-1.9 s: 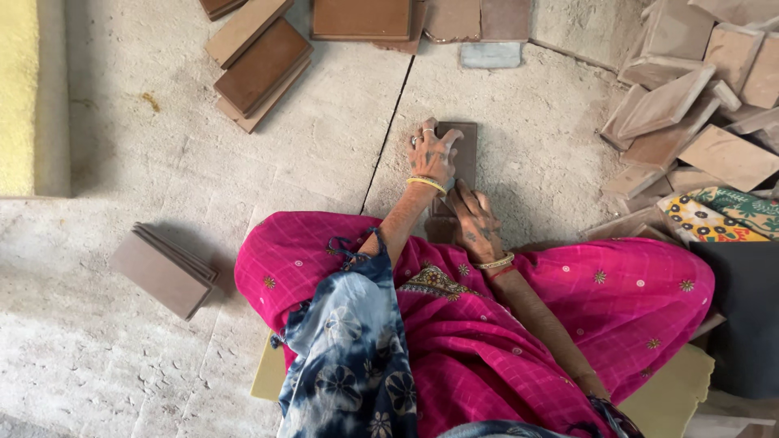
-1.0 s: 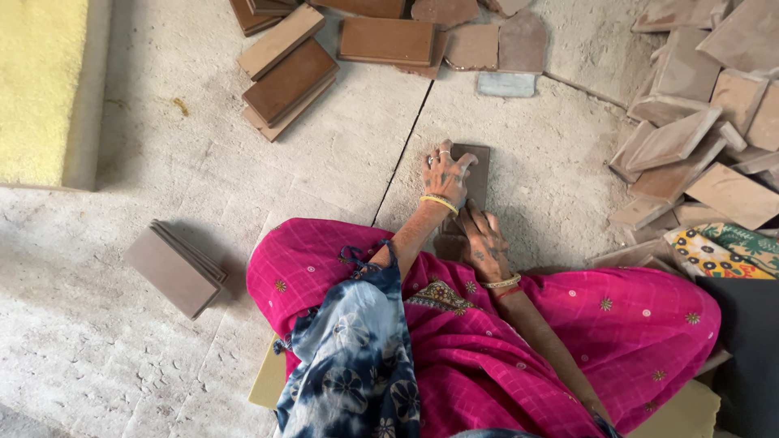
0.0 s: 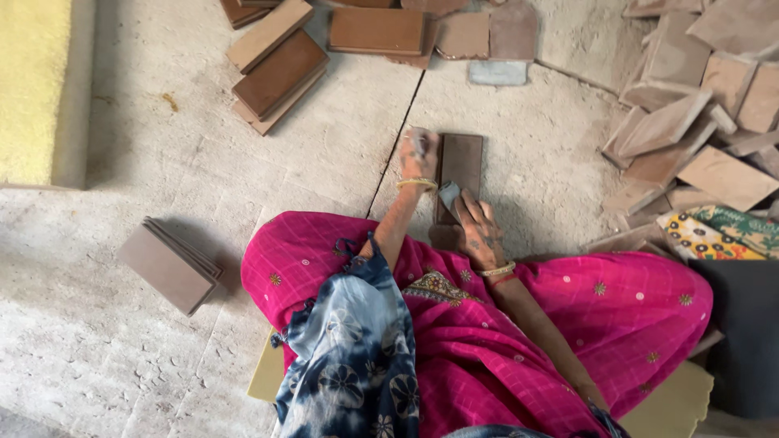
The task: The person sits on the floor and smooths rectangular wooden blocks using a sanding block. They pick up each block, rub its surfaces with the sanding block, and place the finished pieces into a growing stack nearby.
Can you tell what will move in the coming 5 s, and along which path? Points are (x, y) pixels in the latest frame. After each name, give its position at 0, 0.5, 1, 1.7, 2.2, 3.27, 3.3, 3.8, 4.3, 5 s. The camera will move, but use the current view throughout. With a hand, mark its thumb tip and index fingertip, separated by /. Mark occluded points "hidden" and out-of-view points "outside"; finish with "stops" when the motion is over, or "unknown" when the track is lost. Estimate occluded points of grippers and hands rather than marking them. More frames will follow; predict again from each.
gray-blue sanding strip: (452, 197) (451, 201) (466, 201) (476, 165) (480, 159) (478, 187) (477, 187) (479, 195) (478, 194) (482, 150)
left hand: (435, 132)/(433, 131) (430, 135)/(428, 138) (426, 219)/(430, 186) (446, 217)/(440, 169) (448, 217)/(444, 171) (445, 219)/(440, 174) (445, 217)/(441, 173) (443, 220)/(441, 176) (452, 229)/(441, 178) (449, 225)/(439, 175)
right hand: (464, 227)/(458, 199) (457, 226)/(459, 200) (472, 224)/(473, 200) (476, 193)/(482, 166) (483, 182)/(484, 151) (479, 211)/(482, 182) (479, 215)/(483, 186) (474, 220)/(479, 192) (477, 221)/(481, 192) (485, 179)/(486, 147)

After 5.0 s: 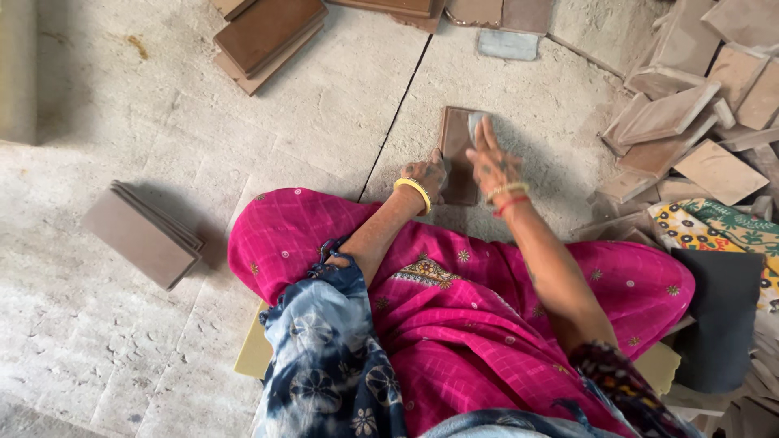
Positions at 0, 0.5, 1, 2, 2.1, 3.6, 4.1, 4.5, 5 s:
gray-blue sanding strip: (478, 127) (455, 153) (446, 150) (471, 134) (475, 123) (446, 124) (446, 112) (479, 119) (460, 145)
left hand: (439, 202)/(433, 150) (430, 197)/(426, 186) (428, 197)/(430, 186) (435, 201)/(431, 185) (438, 202)/(432, 186) (436, 203)/(431, 187) (438, 207)/(432, 188) (436, 206)/(434, 189) (430, 198)/(426, 179)
right hand: (480, 157)/(483, 124) (478, 176)/(444, 151) (465, 180)/(453, 144) (469, 156)/(479, 121) (472, 148)/(479, 113) (447, 148)/(451, 115) (447, 139)/(458, 104) (464, 147)/(481, 119) (464, 170)/(459, 144)

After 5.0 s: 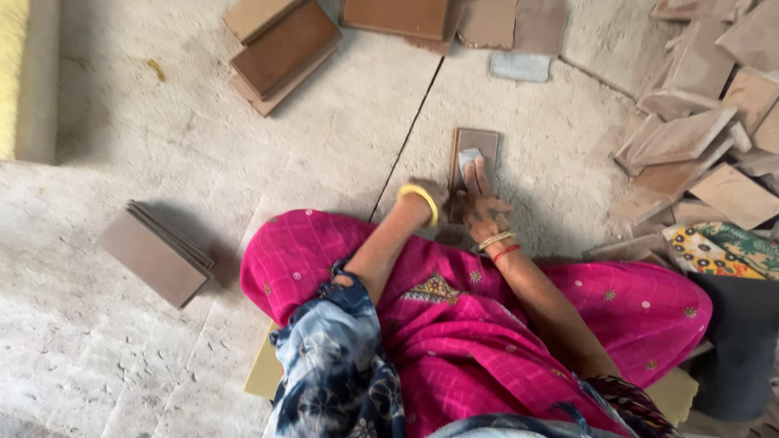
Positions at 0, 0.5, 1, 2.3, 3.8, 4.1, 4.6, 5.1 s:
brown rectangular block: (473, 175) (474, 174) (474, 174) (473, 177) (464, 174) (444, 177) (449, 181) (478, 190)
gray-blue sanding strip: (470, 163) (451, 185) (450, 170) (458, 134) (443, 205) (456, 173) (496, 181) (488, 171)
left hand: (440, 215)/(435, 195) (413, 168)/(397, 156) (427, 181)/(419, 162) (435, 193)/(429, 174) (454, 144)/(454, 116) (442, 140)/(433, 114) (454, 169)/(452, 152) (479, 193)/(479, 182)
right hand: (474, 187)/(469, 161) (458, 184)/(460, 169) (470, 195)/(469, 169) (479, 166)/(464, 129) (465, 217)/(457, 190) (448, 204)/(456, 172) (492, 198)/(500, 175) (491, 207)/(498, 180)

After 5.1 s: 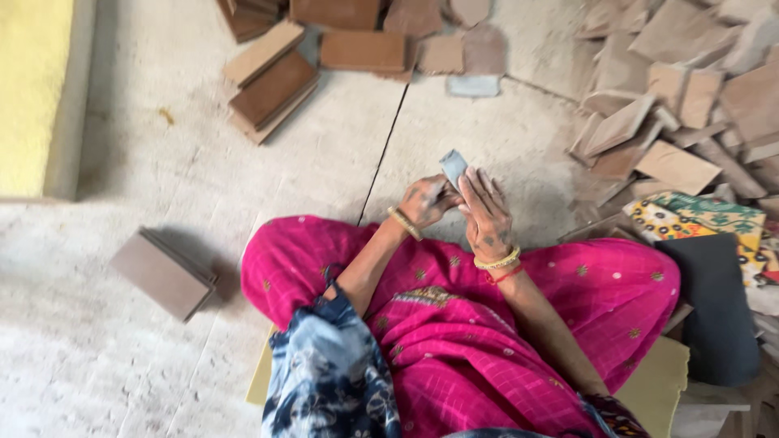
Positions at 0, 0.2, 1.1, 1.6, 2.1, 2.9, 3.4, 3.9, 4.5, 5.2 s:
brown rectangular block: (454, 195) (450, 198) (454, 185) (463, 187) (441, 184) (454, 189) (458, 193) (444, 186) (442, 192) (439, 198)
gray-blue sanding strip: (456, 170) (450, 170) (476, 171) (484, 162) (488, 179) (468, 178) (475, 181) (506, 180) (453, 176) (447, 179)
left hand: (456, 198)/(455, 188) (461, 199)/(457, 190) (459, 193)/(459, 180) (462, 194)/(463, 181) (452, 180)/(447, 167) (469, 194)/(467, 182) (466, 193)/(469, 177) (453, 183)/(453, 170) (449, 185)/(458, 167) (449, 190)/(457, 172)
right hand: (465, 203)/(466, 177) (458, 202)/(461, 177) (491, 204)/(492, 182) (497, 189)/(496, 172) (504, 190)/(509, 176) (474, 177)/(483, 173) (481, 179)/(491, 180) (512, 185)/(520, 186) (466, 176)/(465, 174) (466, 178)/(464, 178)

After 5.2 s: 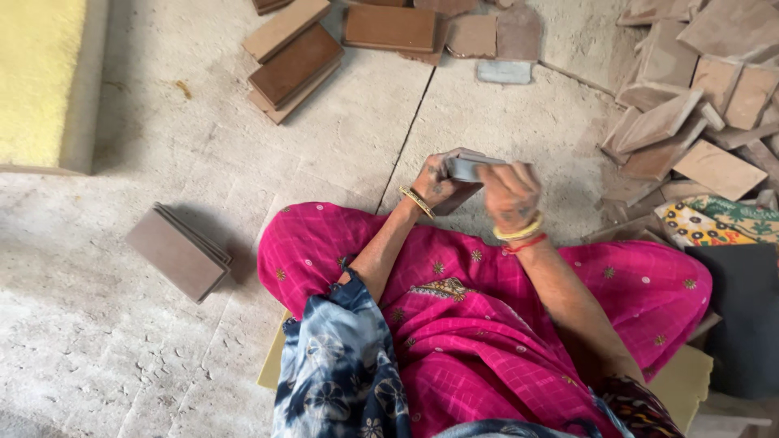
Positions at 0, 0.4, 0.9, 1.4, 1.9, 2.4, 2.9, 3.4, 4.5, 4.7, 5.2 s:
brown rectangular block: (460, 189) (461, 174) (457, 188) (461, 185) (462, 169) (437, 173) (424, 170) (434, 176) (436, 177) (435, 175) (440, 172)
gray-blue sanding strip: (470, 169) (523, 168) (455, 165) (471, 161) (509, 160) (443, 160) (429, 159) (462, 177) (475, 179) (491, 183) (459, 162)
left hand: (472, 181)/(481, 162) (468, 171)/(471, 153) (476, 181)/(481, 162) (474, 172)/(478, 156) (456, 168)/(459, 142) (435, 180)/(437, 163) (429, 179)/(430, 160) (418, 180)/(420, 164) (415, 181)/(412, 169) (416, 177)/(414, 163) (433, 179)/(432, 164)
right hand: (490, 169)/(488, 169) (526, 178)/(533, 175) (479, 164)/(473, 158) (487, 160)/(488, 158) (504, 169)/(508, 163) (451, 164)/(458, 162) (436, 168)/(443, 169) (470, 187)/(470, 182) (483, 184)/(481, 180) (494, 185)/(497, 179) (467, 174)/(463, 152)

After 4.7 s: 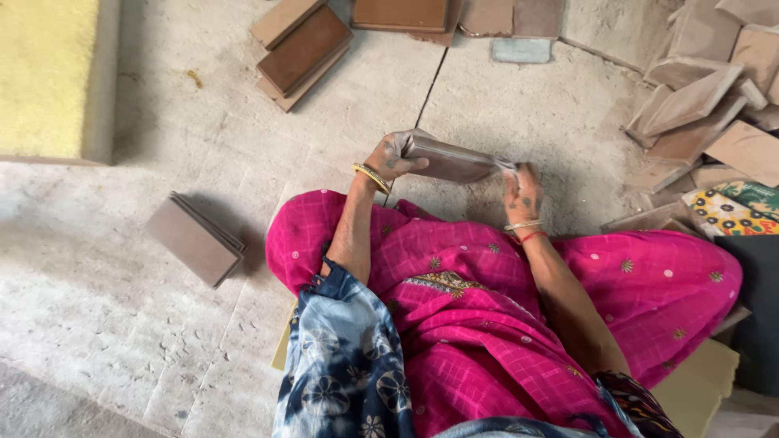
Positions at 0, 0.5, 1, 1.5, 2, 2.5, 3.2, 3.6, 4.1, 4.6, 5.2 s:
gray-blue sanding strip: (506, 168) (472, 147) (492, 154) (448, 152) (492, 142) (451, 144) (472, 143) (471, 172) (467, 146) (491, 151) (500, 162)
left hand: (428, 163)/(427, 148) (446, 165)/(445, 149) (441, 167)/(436, 157) (437, 171)/(430, 148) (439, 163)/(428, 150) (441, 159)/(434, 142) (447, 160)/(444, 139) (442, 162)/(440, 148) (446, 158)/(446, 137) (436, 156)/(436, 132) (462, 168)/(468, 137)
right hand: (510, 170)/(514, 164) (482, 160)/(477, 136) (505, 166)/(497, 139) (474, 161)/(457, 136) (502, 160)/(502, 136) (484, 154)/(464, 129) (479, 148)/(484, 147) (483, 173)/(475, 159) (483, 153)/(477, 143) (502, 152)/(498, 148) (495, 165)/(501, 160)

